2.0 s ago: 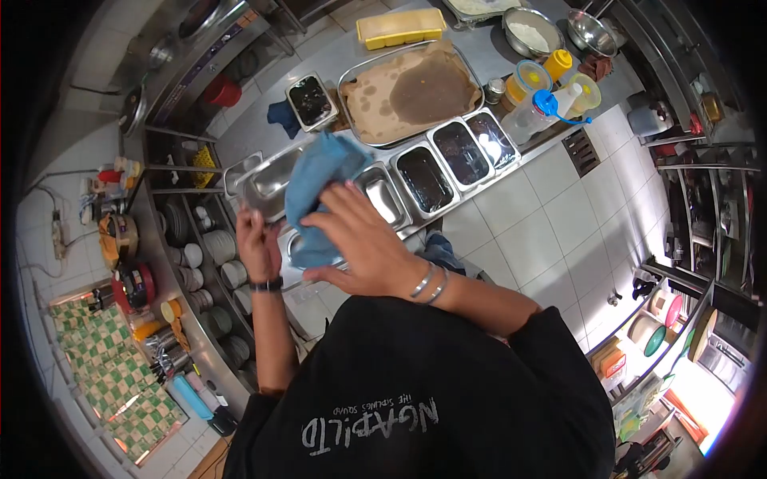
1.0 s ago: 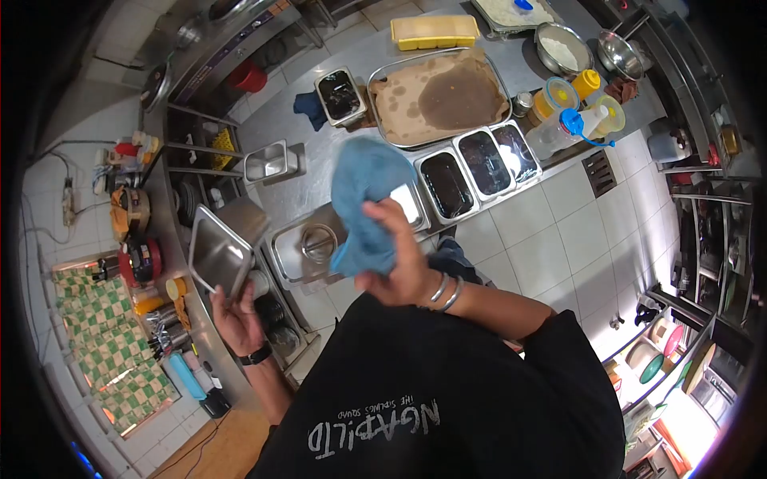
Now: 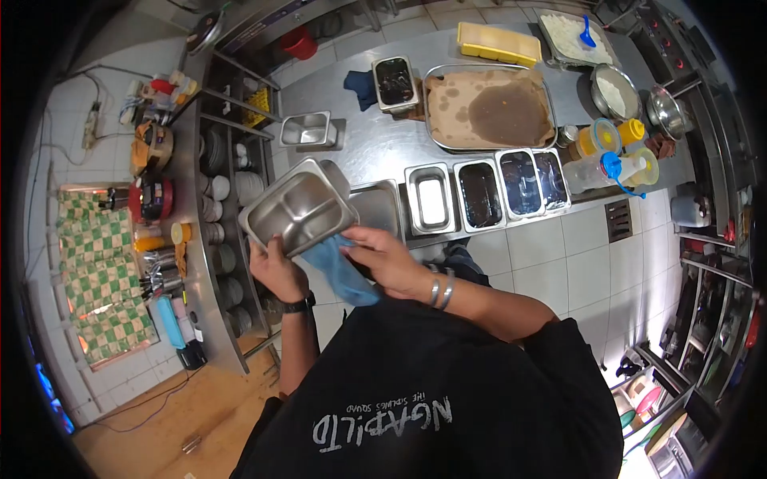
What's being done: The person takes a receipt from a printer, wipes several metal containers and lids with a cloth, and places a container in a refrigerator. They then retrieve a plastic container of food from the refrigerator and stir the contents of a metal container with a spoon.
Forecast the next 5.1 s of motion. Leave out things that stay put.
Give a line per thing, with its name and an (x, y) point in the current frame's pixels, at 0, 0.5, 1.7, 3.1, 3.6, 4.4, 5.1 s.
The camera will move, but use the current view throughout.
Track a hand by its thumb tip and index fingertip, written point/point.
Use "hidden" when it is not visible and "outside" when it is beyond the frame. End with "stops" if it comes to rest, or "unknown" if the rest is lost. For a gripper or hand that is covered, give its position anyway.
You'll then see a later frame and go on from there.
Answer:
light blue cloth: (339, 268) (448, 298) (312, 265) (296, 443) (321, 468) (354, 445) (355, 451)
medium steel container: (297, 212) (348, 150) (367, 151) stops
small steel container: (307, 129) (307, 129) (321, 206) (310, 453) (330, 459) (352, 436) (316, 456)
left hand: (277, 231)/(276, 227) (327, 155)/(320, 168) (312, 233)/(319, 227) (312, 446)/(345, 440) (345, 453)/(348, 451) (361, 419)/(375, 418) (316, 448)/(380, 433)
right hand: (350, 244)/(333, 239) (484, 268)/(459, 271) (296, 336)/(319, 293) (306, 437)/(318, 430) (312, 467)/(320, 468) (342, 457)/(361, 452) (361, 461)/(363, 448)

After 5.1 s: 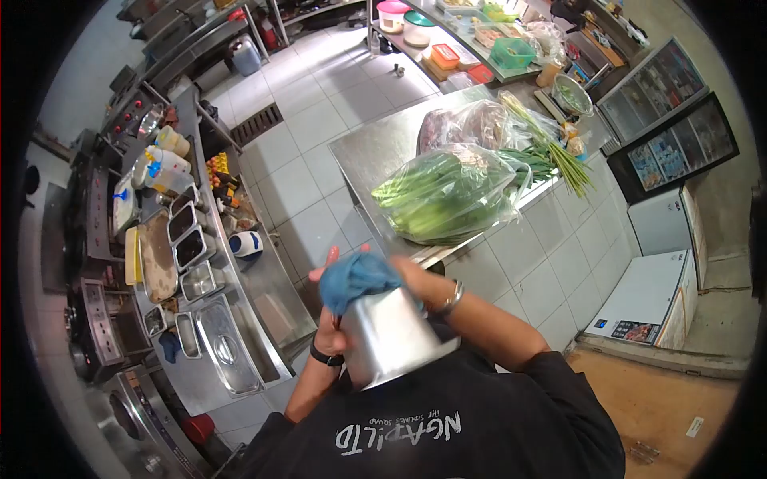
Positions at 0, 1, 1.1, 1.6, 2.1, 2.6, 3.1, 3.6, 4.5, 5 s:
light blue cloth: (357, 279) (405, 277) (402, 312) (458, 382) (506, 363) (547, 343) (584, 319) (598, 297) (536, 369) (485, 414)
small steel container: (393, 335) (549, 108) (546, 102) (543, 102) (624, 144) (609, 113) (581, 92) (584, 91) hidden hidden
small white sauce bowl: hidden hidden hidden hidden hidden (583, 106) (583, 106) (576, 109) (574, 127) (427, 339)
left hand: (344, 336)/(341, 258) (396, 275)/(396, 275) (387, 309)/(390, 308) (455, 374)/(454, 375) (517, 360)/(513, 363) (549, 333)/(542, 339) (588, 302)/(581, 312) (601, 289)/(595, 299) (531, 375)/(525, 380) (486, 436)/(476, 431)
right hand: (370, 264)/(351, 270) (550, 119)/(548, 122) (547, 113)/(545, 115) (546, 113)/(544, 113) (618, 147)/(616, 144) (605, 116)/(603, 114) (582, 95)/(577, 97) (571, 115)/(567, 108) (576, 125)/(568, 118) (410, 312)/(403, 314)

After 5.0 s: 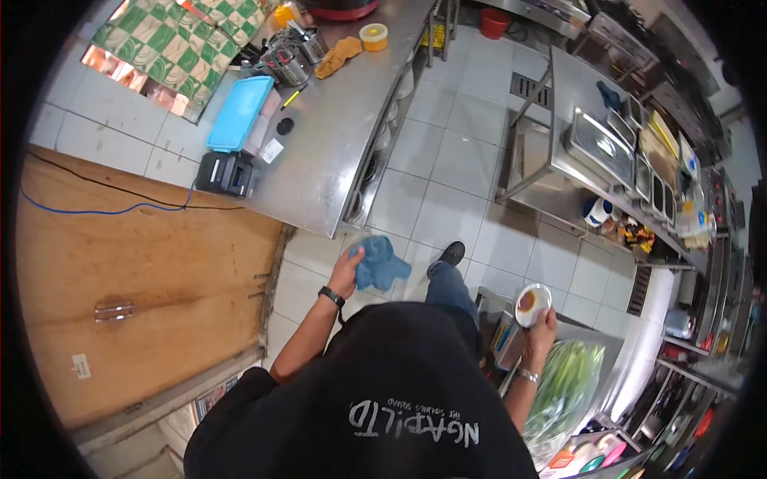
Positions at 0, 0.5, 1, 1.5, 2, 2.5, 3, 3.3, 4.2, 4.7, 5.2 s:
light blue cloth: (380, 263) (347, 136) (358, 71) (358, 72) (358, 72) (358, 72) (358, 72) (358, 72) (358, 72) (358, 72) hidden
small white sauce bowl: (533, 304) (548, 113) (559, 82) (587, 93) stops
metal spoon: hidden hidden hidden hidden hidden hidden hidden (248, 17) (617, 135) (611, 151) (613, 155)
left hand: (364, 243)/(374, 239) (333, 121)/(327, 120) (377, 79)/(368, 70) (347, 26)/(340, 30) (264, 30)/(260, 34) (270, 45)/(268, 45) (264, 36)/(263, 36) (234, 24)/(232, 22) (514, 39)/(521, 49) unknown
right hand: (547, 307)/(544, 299) (560, 122)/(552, 122) (560, 98)/(558, 97) (576, 103)/(583, 104) (554, 96)/(561, 99) (504, 76)/(508, 87) (499, 80)/(504, 93) (482, 53)/(483, 64) (605, 124)/(600, 136) (605, 142)/(605, 157) (607, 147)/(606, 162)

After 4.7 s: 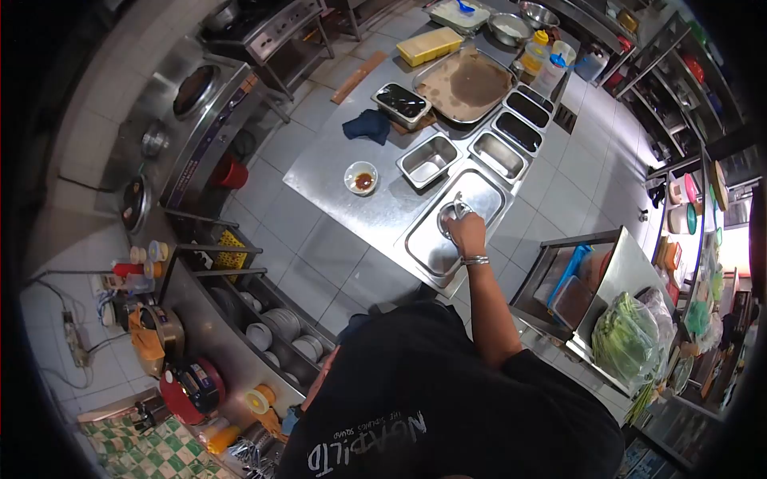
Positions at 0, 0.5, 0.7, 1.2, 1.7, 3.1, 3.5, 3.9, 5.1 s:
metal spoon: (458, 206) (465, 207) (501, 189) (528, 119) (524, 117) (470, 197) (430, 237) (444, 239) (437, 250)
rectangular steel lid: (453, 223) (457, 223) (491, 201) (521, 133) (517, 132) stops
large steel sauce pan: (453, 228) (453, 228) (453, 228) (453, 228) (453, 228) (442, 218) stops
right hand: (446, 214)/(462, 219) (455, 218)/(470, 224) (491, 191)/(508, 202) (519, 125)/(531, 130) (517, 122)/(528, 125) (467, 210)/(473, 209) (431, 237)/(436, 233) (451, 233)/(458, 239) (443, 246)/(449, 246)

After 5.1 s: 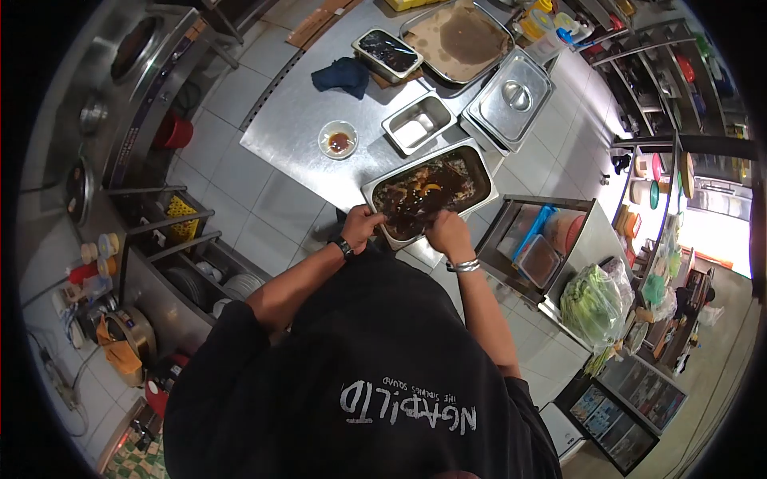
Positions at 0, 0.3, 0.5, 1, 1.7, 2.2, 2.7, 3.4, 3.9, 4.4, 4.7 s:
metal spoon: (425, 223) (409, 200) (447, 183) (462, 214) (445, 195) (448, 181) (444, 177) (441, 171) (441, 167) (442, 164) (441, 159)
left hand: (385, 214)/(385, 216) (384, 217)/(386, 217) (382, 216)/(383, 215) (378, 218)/(381, 217) (386, 216)/(389, 218) (400, 223)/(400, 227) (399, 229)/(400, 231) (401, 225)/(404, 226) (403, 223)/(411, 223) stops
right hand: (432, 219)/(438, 219) (418, 205)/(422, 210) (443, 188)/(446, 194) (491, 204)/(493, 210) (475, 205)/(475, 203) (480, 191)/(483, 191) (477, 184)/(479, 183) (474, 171)/(477, 170) (475, 166)/(477, 166) (475, 163)/(479, 162) (474, 158)/(476, 158)

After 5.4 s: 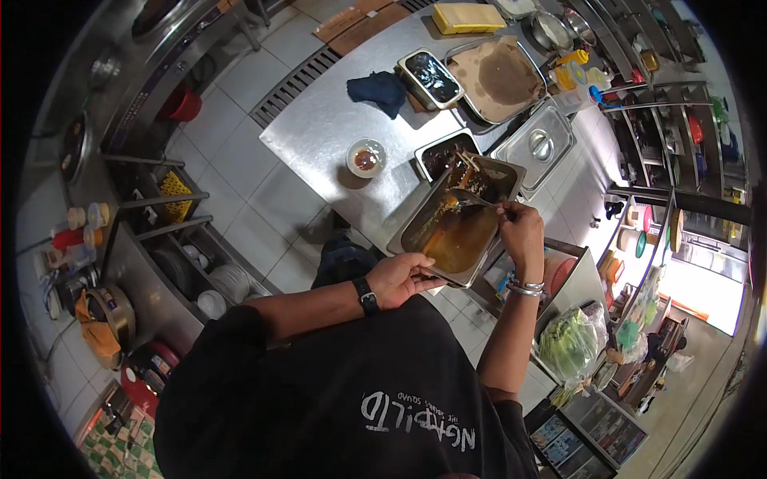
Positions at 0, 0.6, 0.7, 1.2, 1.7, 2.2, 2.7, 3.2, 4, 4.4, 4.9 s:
metal spoon: (472, 201) (469, 228) (474, 232) (475, 244) (473, 245) (465, 187) (434, 190) hidden hidden hidden hidden
large steel sauce pan: (458, 218) (452, 228) (451, 230) (452, 235) (446, 240) (450, 233) (457, 233) (454, 232) (463, 271) (458, 267) (473, 293)
dark blue cloth: (376, 92) (376, 92) (376, 92) (376, 92) (376, 92) (376, 92) (376, 92) (388, 96) (479, 220) (447, 245) (472, 179)
left hand: (428, 256)/(438, 259) (412, 263)/(414, 261) (409, 265)/(412, 262) (400, 268)/(402, 266) (398, 258)/(392, 263) (406, 247)/(403, 251) (388, 118)/(386, 97) (380, 97)/(380, 91) (485, 206)/(496, 203) (454, 234)/(461, 225) (476, 192)/(490, 187)
right hand: (502, 206)/(505, 204) (494, 242)/(493, 239) (498, 246)/(495, 244) (499, 253)/(496, 254) (494, 256)/(490, 259) (478, 212)/(469, 207) (451, 177)/(440, 180) (438, 260)/(454, 264) (466, 299)/(475, 293) (460, 296)/(469, 286) (469, 324)/(479, 316)

